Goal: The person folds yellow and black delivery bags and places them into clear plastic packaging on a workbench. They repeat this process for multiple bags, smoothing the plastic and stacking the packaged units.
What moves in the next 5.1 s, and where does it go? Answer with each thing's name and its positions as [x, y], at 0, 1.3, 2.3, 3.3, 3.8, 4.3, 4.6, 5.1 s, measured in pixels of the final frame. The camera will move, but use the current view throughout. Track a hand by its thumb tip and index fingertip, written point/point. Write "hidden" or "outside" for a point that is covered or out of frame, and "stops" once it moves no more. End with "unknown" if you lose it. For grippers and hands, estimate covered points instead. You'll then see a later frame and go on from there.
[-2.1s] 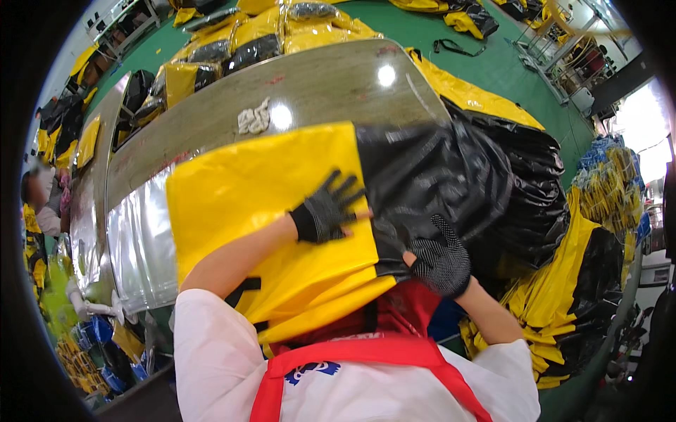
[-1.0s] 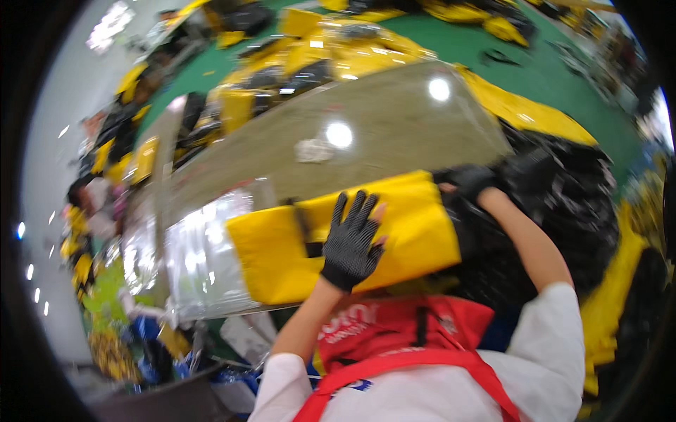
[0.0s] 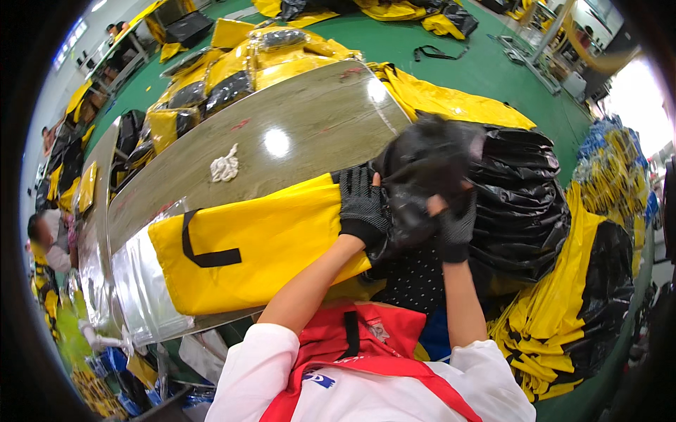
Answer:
yellow and black delivery bag: [312, 227] [261, 257] [327, 235] [344, 199] [344, 202] [340, 251] [333, 253] [323, 262]
clear plastic packaging bag: [148, 280] [148, 280] [148, 280] [148, 280] [150, 278] [204, 264] [203, 258] [208, 263]
clear plastic packaging bag: hidden hidden hidden hidden [149, 275] [192, 247] [194, 245] [194, 235]
left hand: [392, 200]/[378, 173] [199, 278]/[199, 256] [314, 211]/[320, 182] [233, 168]/[227, 165] [195, 260]/[194, 245] [247, 261]/[243, 241] [246, 262]/[245, 243] [229, 256]/[235, 240]
right hand: [420, 213]/[422, 196] [267, 261]/[258, 243] [357, 269]/[357, 226] [389, 218]/[386, 208] [391, 216]/[389, 208] [390, 245]/[382, 226] [383, 246]/[375, 226] [372, 254]/[366, 234]

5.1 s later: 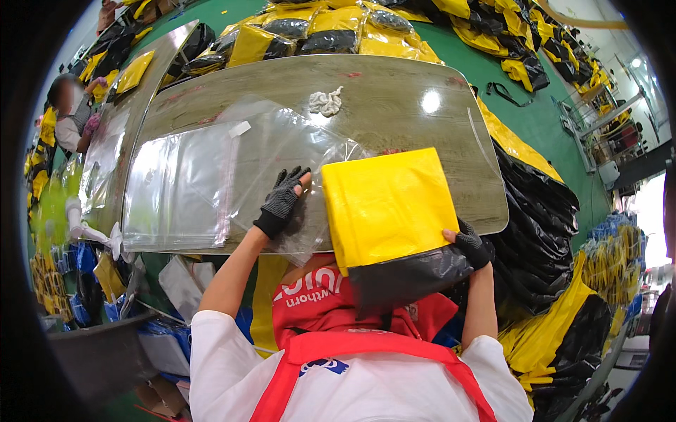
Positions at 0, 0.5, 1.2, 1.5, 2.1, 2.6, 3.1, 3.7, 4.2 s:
yellow and black delivery bag: [393, 227] [316, 266] [309, 265] [312, 267] [310, 268] [339, 271] [340, 269] [361, 272] [357, 275]
clear plastic packaging bag: [301, 179] [291, 169] [309, 161] [310, 158] [309, 168] [318, 171] [340, 182] [358, 196] [363, 195]
left hand: [300, 187]/[308, 175] [293, 230]/[308, 210] [249, 231]/[227, 211] [250, 235]/[241, 214] [257, 232]/[255, 220] [285, 247]/[261, 231] [283, 257]/[282, 232] [312, 274]/[308, 254] [315, 323]/[315, 296]
right hand: [446, 232]/[438, 216] [364, 189]/[364, 192] [359, 206]/[370, 210] [375, 206]/[378, 215] [378, 218]/[377, 226] [400, 225]/[401, 235] [397, 244]/[392, 233] [414, 245]/[403, 242] [393, 335]/[391, 307]

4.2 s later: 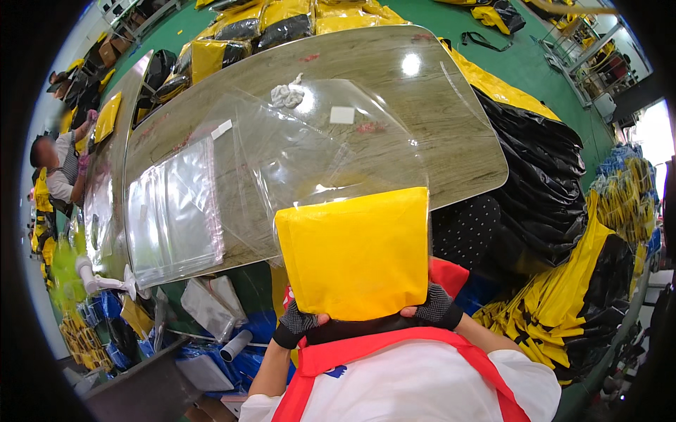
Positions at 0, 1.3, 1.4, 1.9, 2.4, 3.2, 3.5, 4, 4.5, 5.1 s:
yellow and black delivery bag: [357, 262] [362, 240] [358, 241] [348, 245] [333, 180] [366, 171] [375, 95] [377, 140] [348, 151] [401, 171]
clear plastic packaging bag: [343, 179] [363, 188] [348, 188] [352, 214] [334, 166] [369, 167] [379, 88] [400, 139] [363, 156] [407, 156]
left hand: [324, 319]/[321, 291] [303, 227]/[295, 206] [301, 231]/[293, 211] [300, 253]/[297, 237] [326, 256]/[328, 234] [469, 270]/[481, 207] [371, 191]/[369, 173] [339, 193]/[298, 124] [237, 164]/[251, 141] [87, 141]/[103, 89]
right hand: [404, 317]/[399, 286] [408, 235]/[397, 233] [402, 246]/[394, 239] [397, 254]/[392, 240] [422, 263]/[441, 204] [441, 211]/[441, 173] [479, 142]/[472, 123] [480, 158]/[504, 98] [452, 127]/[449, 128] [612, 109]/[613, 116]

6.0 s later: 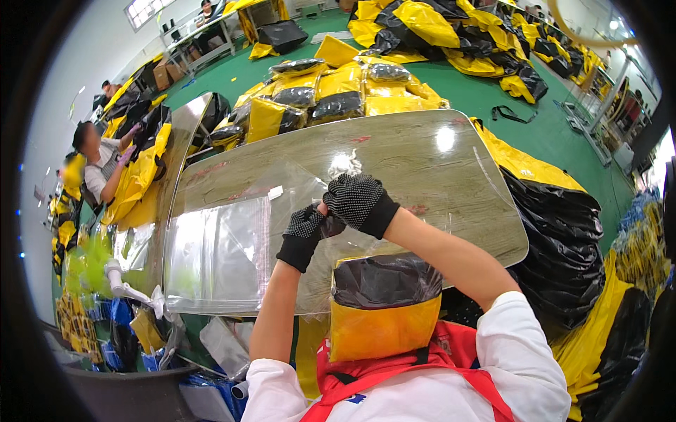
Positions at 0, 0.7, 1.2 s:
clear plastic packaging bag: [384, 290] [376, 287] [366, 298]
thin adhesive backing strip: [330, 211] [547, 120] hidden
left hand: [324, 202]/[333, 204] [303, 209]/[311, 216] [276, 292]/[299, 283]
right hand: [331, 202]/[336, 197] [467, 168]/[467, 163] [448, 271]/[440, 260]

